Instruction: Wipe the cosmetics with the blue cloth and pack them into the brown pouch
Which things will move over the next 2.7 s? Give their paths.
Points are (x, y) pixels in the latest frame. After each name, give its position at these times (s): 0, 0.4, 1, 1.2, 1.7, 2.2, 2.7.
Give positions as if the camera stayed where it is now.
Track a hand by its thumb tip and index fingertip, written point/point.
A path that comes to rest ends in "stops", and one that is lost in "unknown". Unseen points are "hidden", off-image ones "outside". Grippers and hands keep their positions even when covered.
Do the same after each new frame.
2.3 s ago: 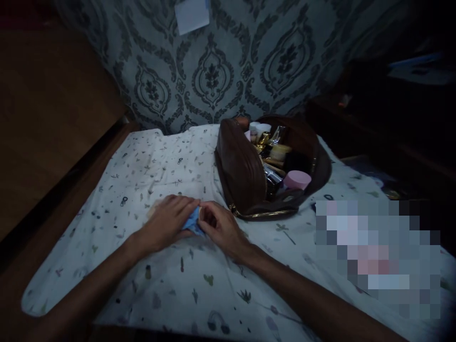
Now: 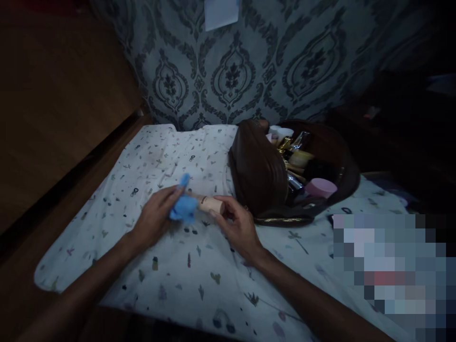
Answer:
blue cloth: (184, 205) (180, 209) (196, 185) (217, 191) (223, 190) (214, 195) (209, 210)
beige cosmetic tube: (199, 202) (203, 204) (219, 216) (222, 225) (224, 230) (218, 218) (215, 215)
left hand: (171, 210)/(186, 189) (179, 207)/(191, 194) (198, 193)/(196, 186) (210, 186)/(207, 183) (221, 195)/(221, 191) (214, 196)/(217, 190) (208, 210)/(214, 200)
right hand: (212, 212)/(211, 200) (219, 208)/(219, 204) (222, 202)/(213, 200) (227, 197)/(209, 202) (223, 200)/(214, 206) (224, 203)/(215, 204) (220, 201)/(213, 191)

